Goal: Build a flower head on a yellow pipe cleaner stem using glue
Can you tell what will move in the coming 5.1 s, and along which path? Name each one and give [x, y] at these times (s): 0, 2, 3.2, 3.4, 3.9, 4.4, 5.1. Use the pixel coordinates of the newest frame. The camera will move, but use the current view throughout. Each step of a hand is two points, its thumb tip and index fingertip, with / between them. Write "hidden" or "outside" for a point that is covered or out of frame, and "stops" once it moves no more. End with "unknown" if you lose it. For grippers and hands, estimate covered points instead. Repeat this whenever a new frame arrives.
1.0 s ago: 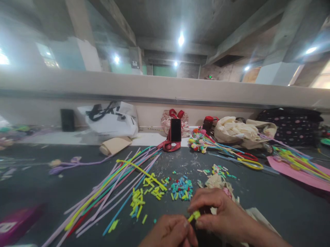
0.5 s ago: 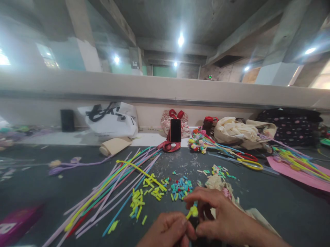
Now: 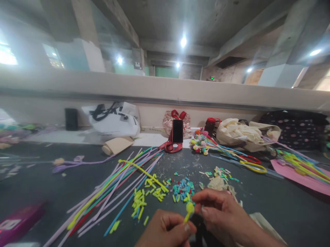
yellow pipe cleaner stem with bud: [188, 215] [206, 235] [167, 215] [168, 216] [170, 216] [174, 218] [171, 214]
left hand: [194, 225]/outside [196, 246]/[194, 244] [176, 197]/[176, 205] [177, 198]/[176, 206] [181, 203]/[178, 208] [185, 205]/[183, 218] [181, 202]/[180, 217]
right hand: [200, 213]/[192, 204] [169, 190]/[166, 193] [182, 194]/[181, 196] [183, 204]/[177, 199] [182, 207]/[179, 198] [184, 213]/[184, 214] [185, 196]/[183, 204]

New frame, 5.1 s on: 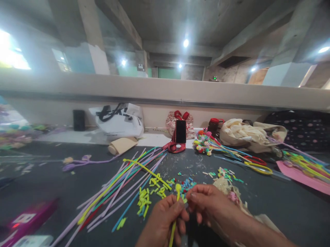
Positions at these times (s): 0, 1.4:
yellow pipe cleaner stem with bud: [176, 213] [212, 211]
pink hot glue gun: [233, 197] [242, 217]
left hand: [185, 200]/[185, 215] [219, 221]/[219, 226]
right hand: [189, 195]/[188, 203] [261, 234]/[254, 231]

